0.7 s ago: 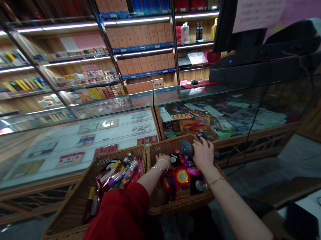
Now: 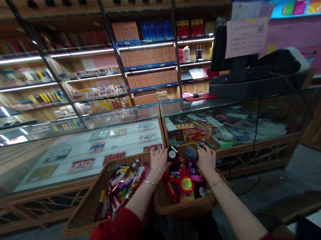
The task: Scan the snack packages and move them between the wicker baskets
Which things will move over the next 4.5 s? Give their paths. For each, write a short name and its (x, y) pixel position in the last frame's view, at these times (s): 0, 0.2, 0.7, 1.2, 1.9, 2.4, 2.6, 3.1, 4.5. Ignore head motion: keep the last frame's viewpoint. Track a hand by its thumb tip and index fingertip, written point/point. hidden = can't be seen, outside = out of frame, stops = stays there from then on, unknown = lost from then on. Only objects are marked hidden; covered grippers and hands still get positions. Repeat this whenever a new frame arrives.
gray handheld barcode scanner: (193, 153) (190, 154) (182, 159) (183, 159) stops
left hand: (170, 163)/(169, 150) (166, 161)/(166, 147) (163, 162)/(164, 148) (162, 160)/(164, 148) (163, 161)/(165, 149) stops
right hand: (199, 156)/(195, 152) (197, 156)/(192, 152) (189, 161)/(183, 157) (190, 161)/(185, 158) stops

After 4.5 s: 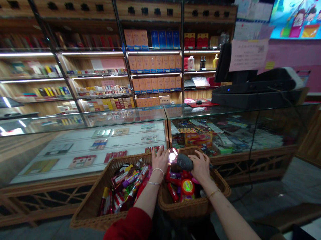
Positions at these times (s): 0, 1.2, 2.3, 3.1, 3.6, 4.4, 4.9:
black-backed colorful candy package: (173, 157) (171, 154) (170, 152) (162, 159) (143, 165) (105, 205) (105, 205)
left hand: (168, 162)/(170, 150) (167, 163)/(168, 150) (167, 160)/(166, 148) (162, 169)/(159, 155) (142, 175)/(137, 164) (145, 174)/(133, 162) (169, 173)/(165, 156)

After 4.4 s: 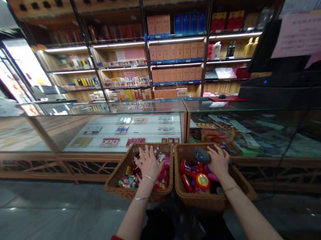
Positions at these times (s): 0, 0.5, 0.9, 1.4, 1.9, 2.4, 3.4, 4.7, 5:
gray handheld barcode scanner: (204, 156) (207, 152) (208, 154) (210, 155) (210, 155) (209, 154) (207, 153) stops
small red candy tube: (183, 165) hidden hidden hidden hidden (181, 168) (190, 152) stops
left hand: (162, 159)/(152, 147) (184, 162)/(182, 146) (184, 159)/(185, 156) (186, 161)/(187, 160) (187, 160)/(186, 162) (185, 163)/(184, 163) (188, 158)/(193, 142) stops
right hand: (210, 158)/(205, 154) (215, 155)/(210, 151) (217, 154)/(211, 153) (217, 153)/(212, 153) (218, 154)/(212, 152) (218, 154)/(212, 153) (215, 155)/(209, 151) (213, 158)/(208, 154) (214, 158)/(208, 154)

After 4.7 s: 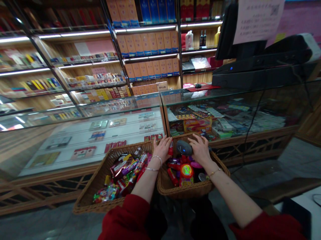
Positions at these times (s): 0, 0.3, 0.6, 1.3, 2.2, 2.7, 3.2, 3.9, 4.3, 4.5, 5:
gray handheld barcode scanner: (186, 148) (186, 148) (186, 148) (186, 146) (187, 147) (186, 148) (187, 149) (188, 150) (188, 147) (190, 146) (192, 146)
small red candy tube: (171, 149) (171, 149) (172, 147) (171, 149) (170, 148) (167, 147) (154, 149) hidden hidden hidden hidden
left hand: (170, 154)/(173, 138) (170, 154)/(173, 138) (170, 155)/(173, 139) (170, 155)/(173, 138) (171, 155)/(170, 137) (170, 155)/(167, 136) (157, 155)/(150, 138) (139, 159)/(120, 149) (148, 156)/(135, 144) (160, 154)/(148, 140) (178, 162)/(169, 147)
right hand: (192, 149)/(188, 147) (193, 149)/(188, 147) (193, 150)/(188, 147) (193, 148)/(188, 146) (193, 148)/(188, 145) (193, 148)/(188, 146) (193, 150)/(189, 147) (194, 151)/(190, 149) (194, 148)/(190, 144) (197, 147)/(192, 144) (199, 148)/(196, 145)

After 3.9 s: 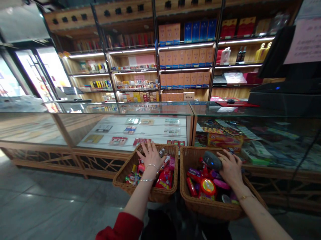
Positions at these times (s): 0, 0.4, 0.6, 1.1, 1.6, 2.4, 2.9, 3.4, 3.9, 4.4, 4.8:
small red candy tube: (194, 177) (194, 177) (194, 177) hidden hidden (194, 178) (193, 179) (200, 161) (194, 154) stops
left hand: (165, 156)/(152, 142) (174, 155)/(164, 141) (184, 157)/(176, 141) (201, 170)/(193, 154) (204, 181)/(196, 168) (202, 186)/(196, 166) (199, 190)/(197, 174) (199, 172)/(201, 153) (192, 159)/(196, 146) stops
right hand: (221, 164)/(216, 160) (222, 161)/(217, 156) (225, 161)/(220, 156) (227, 162)/(223, 159) (228, 162)/(222, 159) (226, 161)/(220, 158) (225, 160)/(220, 157) (225, 160)/(220, 156) (220, 161)/(214, 156) (218, 163)/(212, 158) (218, 163)/(212, 158)

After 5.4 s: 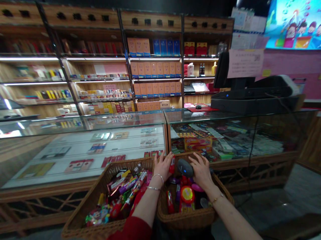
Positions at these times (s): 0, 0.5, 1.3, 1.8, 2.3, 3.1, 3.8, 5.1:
gray handheld barcode scanner: (187, 168) (187, 168) (187, 167) (187, 167) (188, 167) (188, 168) (189, 169) (198, 163)
small red candy tube: (172, 165) (172, 166) (172, 165) (173, 166) (172, 163) (166, 162) (152, 165) (136, 175)
right hand: (194, 170)/(188, 166) (195, 171)/(188, 167) (194, 169)/(188, 166) (195, 169)/(189, 165) (195, 169)/(189, 165) (196, 170)/(189, 166) (196, 172)/(190, 168) (204, 167)/(201, 163)

